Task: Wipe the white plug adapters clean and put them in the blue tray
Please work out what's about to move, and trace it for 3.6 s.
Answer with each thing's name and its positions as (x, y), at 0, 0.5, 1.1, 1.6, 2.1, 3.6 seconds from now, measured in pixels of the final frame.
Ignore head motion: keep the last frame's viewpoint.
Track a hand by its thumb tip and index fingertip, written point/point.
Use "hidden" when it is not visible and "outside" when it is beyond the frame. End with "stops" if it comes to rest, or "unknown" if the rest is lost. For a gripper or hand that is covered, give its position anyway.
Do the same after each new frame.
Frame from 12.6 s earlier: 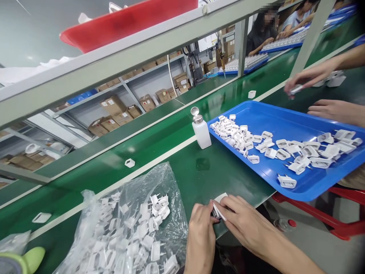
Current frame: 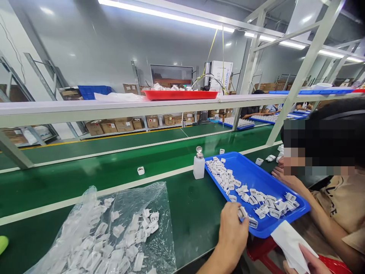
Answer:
white plug adapter: hidden hidden (146, 218) (165, 222) (186, 226) (194, 230)
white wiping cloth: hidden hidden (214, 228) (210, 228) (214, 228) (195, 221)
left hand: (244, 221)/(243, 209) (243, 271)/(236, 250) (151, 227)/(158, 228) (161, 228)/(173, 225) (188, 228)/(193, 211) (191, 234)/(195, 222)

